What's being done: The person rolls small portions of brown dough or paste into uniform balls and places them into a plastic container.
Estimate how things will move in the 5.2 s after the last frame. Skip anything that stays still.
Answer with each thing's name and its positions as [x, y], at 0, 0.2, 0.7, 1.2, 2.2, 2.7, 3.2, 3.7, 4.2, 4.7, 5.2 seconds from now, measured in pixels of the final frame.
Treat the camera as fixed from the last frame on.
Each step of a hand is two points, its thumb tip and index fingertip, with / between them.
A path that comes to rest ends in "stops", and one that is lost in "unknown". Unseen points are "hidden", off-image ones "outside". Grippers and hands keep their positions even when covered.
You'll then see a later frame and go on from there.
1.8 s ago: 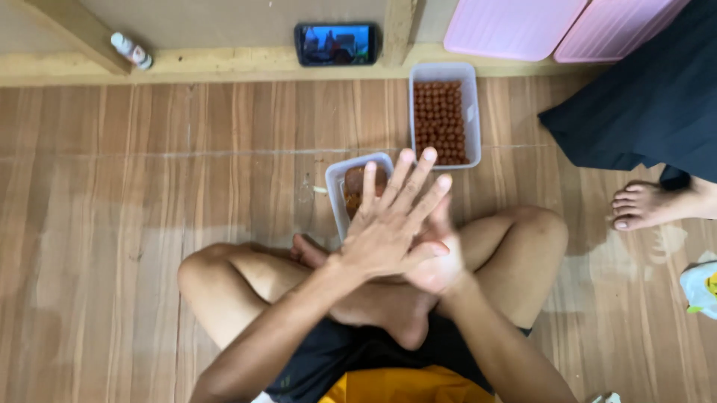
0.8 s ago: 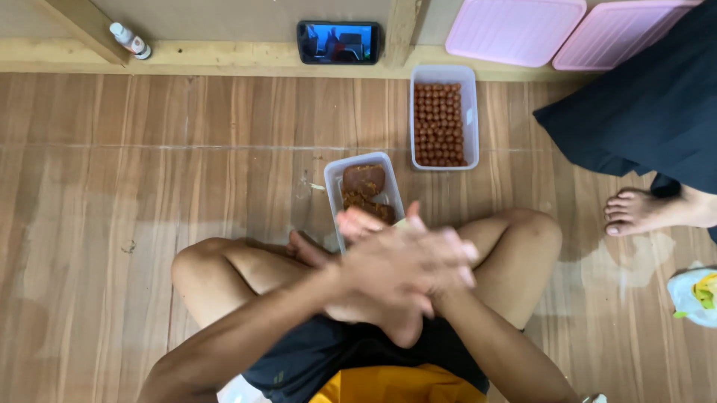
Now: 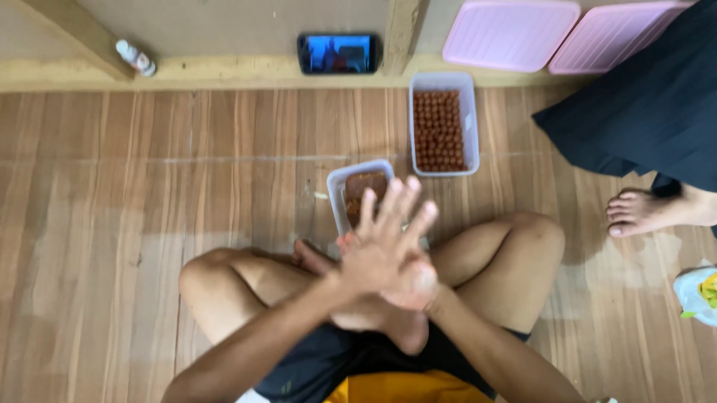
left hand: [447, 291]/[452, 229] [443, 301]/[464, 247] [450, 298]/[464, 234] [460, 342]/[494, 286] [466, 348]/[507, 292] [471, 368]/[518, 319] [468, 338]/[493, 280] [443, 230]/[398, 179] [424, 259]/[395, 230] [467, 350]/[506, 297] [459, 359]/[498, 321]
right hand: [450, 254]/[410, 218] [410, 250]/[369, 223] [417, 238]/[370, 225] [424, 223]/[349, 227] [434, 221]/[363, 222] [420, 236]/[343, 247] [452, 224]/[370, 224] [443, 225]/[364, 231] [432, 231]/[356, 239] [423, 238]/[348, 248] [453, 223]/[372, 226]

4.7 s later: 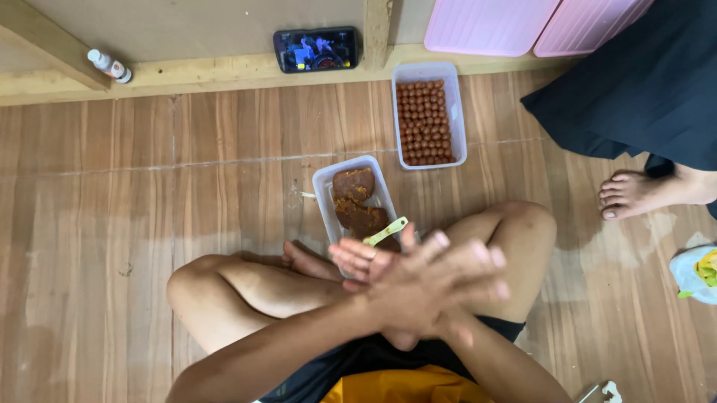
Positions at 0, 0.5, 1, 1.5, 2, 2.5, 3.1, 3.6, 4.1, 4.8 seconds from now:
left hand: [462, 340]/[499, 285] [455, 350]/[493, 310] [442, 284]/[457, 218] [444, 276]/[456, 237] [468, 331]/[495, 267] [469, 344]/[504, 288] [447, 286]/[458, 217] [452, 288]/[464, 225] [410, 342]/[424, 298] [424, 271]/[430, 212]
right hand: [415, 229]/[341, 244] [444, 213]/[363, 220] [437, 229]/[366, 228] [411, 237]/[349, 245] [422, 226]/[347, 237] [434, 221]/[356, 228] [437, 221]/[381, 221] [425, 229]/[352, 237] [433, 263]/[362, 238] [420, 232]/[376, 239]

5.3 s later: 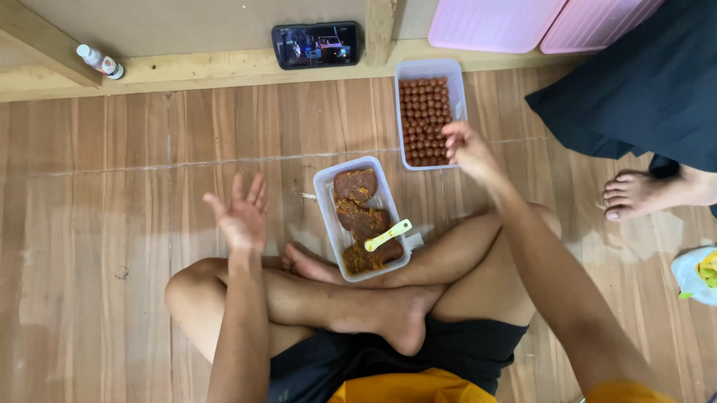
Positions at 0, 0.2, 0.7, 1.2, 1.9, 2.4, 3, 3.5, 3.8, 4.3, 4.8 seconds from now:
small brown dough ball: [447, 135] [449, 115] [428, 126] hidden hidden hidden hidden hidden hidden hidden hidden
left hand: [206, 194]/[240, 172] [194, 210]/[233, 183] [207, 212]/[246, 190] [209, 210]/[249, 190] [213, 207]/[251, 191] [213, 203]/[251, 188] [214, 204]/[251, 190] [217, 203]/[253, 190] stops
right hand: [453, 146]/[443, 132] [450, 122]/[445, 109] [435, 131]/[422, 126] [449, 142]/[428, 135] [463, 131]/[452, 129] [455, 120]/[456, 111] [458, 139]/[449, 137] [457, 136]/[447, 135] [462, 137]/[442, 121] [464, 145]/[440, 119] [458, 142]/[441, 128]

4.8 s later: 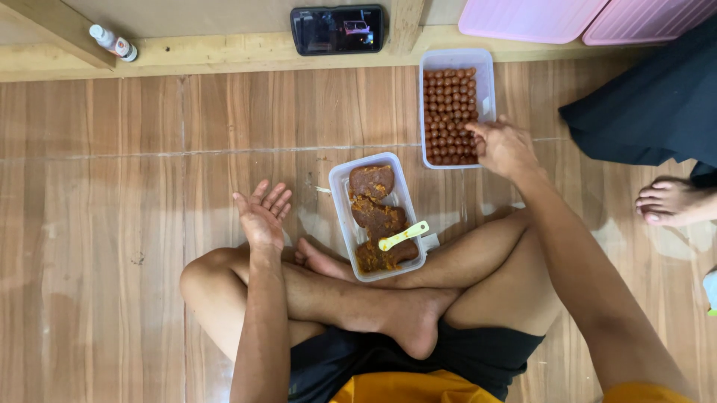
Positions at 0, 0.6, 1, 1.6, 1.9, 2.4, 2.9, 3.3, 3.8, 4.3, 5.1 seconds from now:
small yellow-green measuring spoon: [403, 236] [403, 236] [389, 238] [368, 242] [367, 256] [375, 263] [364, 255] [364, 259] [365, 258] [366, 246] [370, 268]
right hand: [486, 142]/[468, 126] [439, 183]/[425, 171] [407, 241]/[392, 230] [390, 250]/[373, 238] [386, 264]/[383, 259] [394, 260]/[391, 264] [383, 262]/[375, 257] [383, 268]/[377, 262] [384, 266]/[379, 261] [389, 256]/[374, 245] [383, 269]/[378, 267]

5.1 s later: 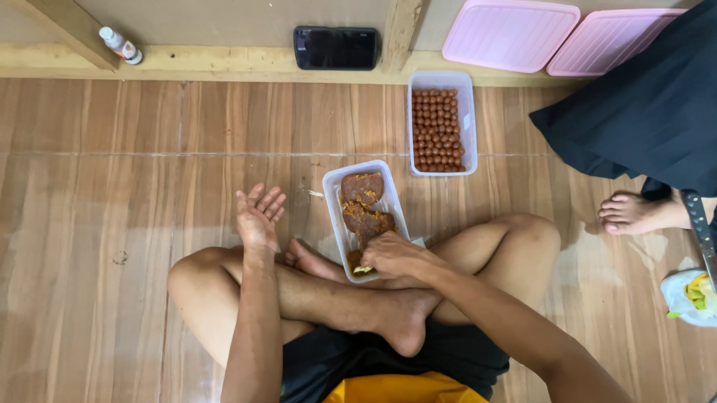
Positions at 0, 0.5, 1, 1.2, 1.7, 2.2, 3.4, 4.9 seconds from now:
small yellow-green measuring spoon: [364, 269] [370, 256] [389, 219] [399, 219] [403, 212] [405, 212] [411, 214] [397, 226]
small brown dough portion: hidden hidden [381, 218] [384, 216] [394, 211] [398, 207] [405, 212] hidden
left hand: [237, 193]/[263, 185] [235, 195]/[261, 186] [238, 193]/[263, 186] [240, 193]/[265, 185] [239, 193]/[264, 185] [240, 193]/[265, 186] [240, 192]/[263, 185] [346, 203]/[349, 184]
right hand: [377, 268]/[372, 267] [389, 255]/[378, 258] [393, 221]/[390, 232] [382, 220]/[392, 230] [400, 210]/[403, 228] [410, 207]/[406, 227] [410, 213]/[412, 230] [379, 246]/[403, 241]

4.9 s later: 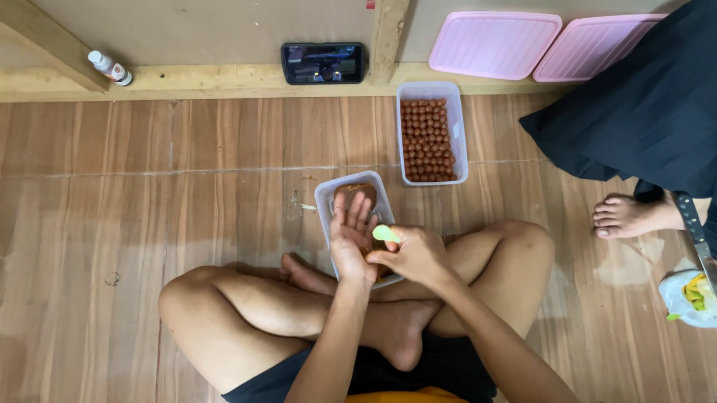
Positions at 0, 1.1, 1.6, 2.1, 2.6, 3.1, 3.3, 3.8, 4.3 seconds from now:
small yellow-green measuring spoon: [388, 234] [373, 260] stops
left hand: [337, 213]/[341, 195] [293, 210]/[317, 178] [434, 256]/[407, 194] [453, 316]/[457, 244] [462, 291]/[461, 220] [469, 344]/[501, 286] [451, 269]/[453, 209] [467, 363]/[513, 316] [447, 286]/[449, 229]
right hand: [371, 255]/[395, 249] [385, 257]/[374, 245] [433, 223]/[399, 186] [446, 208]/[383, 193] [431, 220]/[378, 203] [450, 210]/[378, 205] [432, 221]/[382, 208] [442, 212]/[367, 207] [460, 206]/[391, 198]

